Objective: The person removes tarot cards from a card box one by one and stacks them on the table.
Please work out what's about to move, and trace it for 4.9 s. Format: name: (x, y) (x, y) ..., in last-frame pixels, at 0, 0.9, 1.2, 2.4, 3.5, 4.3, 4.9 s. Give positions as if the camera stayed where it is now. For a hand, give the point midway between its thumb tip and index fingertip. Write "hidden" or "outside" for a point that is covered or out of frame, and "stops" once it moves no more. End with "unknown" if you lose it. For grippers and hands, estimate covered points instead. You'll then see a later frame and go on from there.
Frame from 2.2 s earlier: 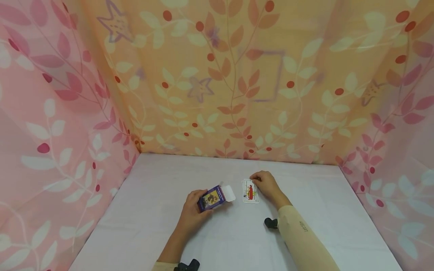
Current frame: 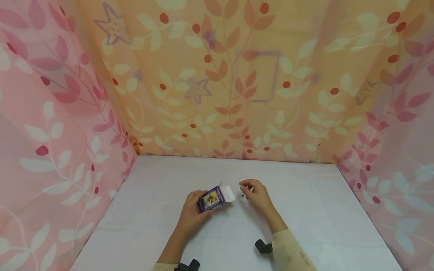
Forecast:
right hand: (240, 187) (227, 198) (226, 199) (227, 202) (230, 197) (236, 193) (241, 190)

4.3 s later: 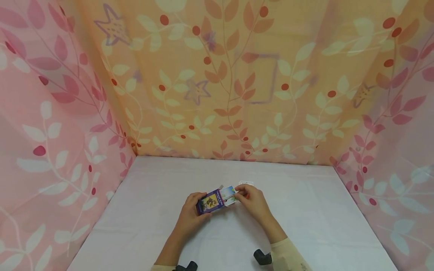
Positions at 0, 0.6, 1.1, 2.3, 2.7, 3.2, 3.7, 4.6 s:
tarot card with pale sky and green grass: (229, 195) (231, 194) (234, 192) (244, 188) (246, 187) (247, 186) (248, 187) (247, 189)
right hand: (234, 194) (239, 191) (245, 187) (253, 179) (254, 177) (252, 174) (250, 176) (247, 178)

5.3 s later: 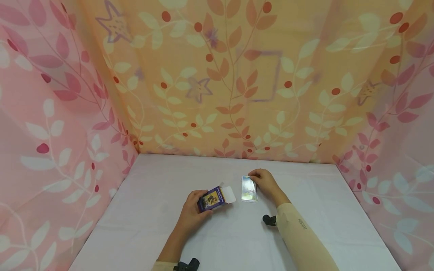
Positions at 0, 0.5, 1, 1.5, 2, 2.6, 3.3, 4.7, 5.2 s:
purple tarot card box: (212, 199) (211, 199) (212, 199) (212, 199) (212, 199) (212, 200) (214, 201) (217, 203) (218, 205)
right hand: (250, 177) (249, 178) (249, 179) (249, 179) (250, 181) (248, 189) (241, 202) (234, 208) (233, 209)

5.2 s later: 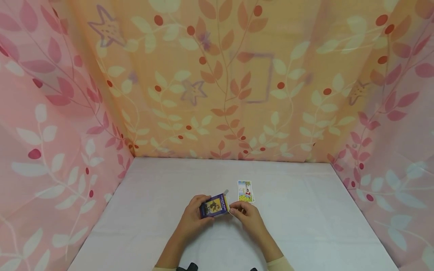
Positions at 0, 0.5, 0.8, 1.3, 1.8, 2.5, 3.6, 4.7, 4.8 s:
yellow tarot card: hidden hidden (229, 205) (229, 204) (230, 204) (231, 202) (235, 192) (243, 182) (244, 182)
right hand: (229, 210) (229, 211) (229, 212) (232, 210) (233, 208) (236, 205) (246, 187) (253, 173) (252, 172)

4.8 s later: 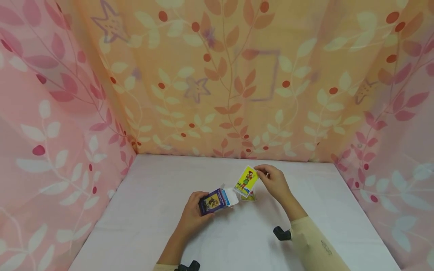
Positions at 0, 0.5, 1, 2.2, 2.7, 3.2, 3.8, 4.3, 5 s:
yellow tarot card: (247, 181) (248, 181) (246, 182) (249, 188) stops
right hand: (256, 171) (253, 169) (251, 170) (250, 176) (248, 178) (249, 179) (249, 178) (251, 178) (243, 185)

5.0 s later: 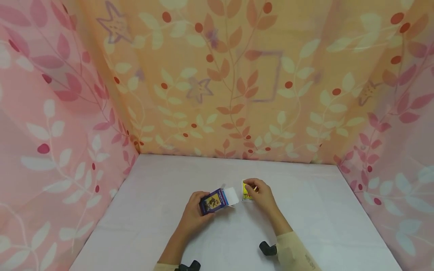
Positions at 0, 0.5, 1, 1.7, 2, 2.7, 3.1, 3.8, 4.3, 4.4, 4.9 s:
right hand: (245, 186) (240, 194) (237, 198) (234, 200) (234, 199) (229, 201) (228, 202) (230, 200) (232, 198) (233, 197) (237, 196)

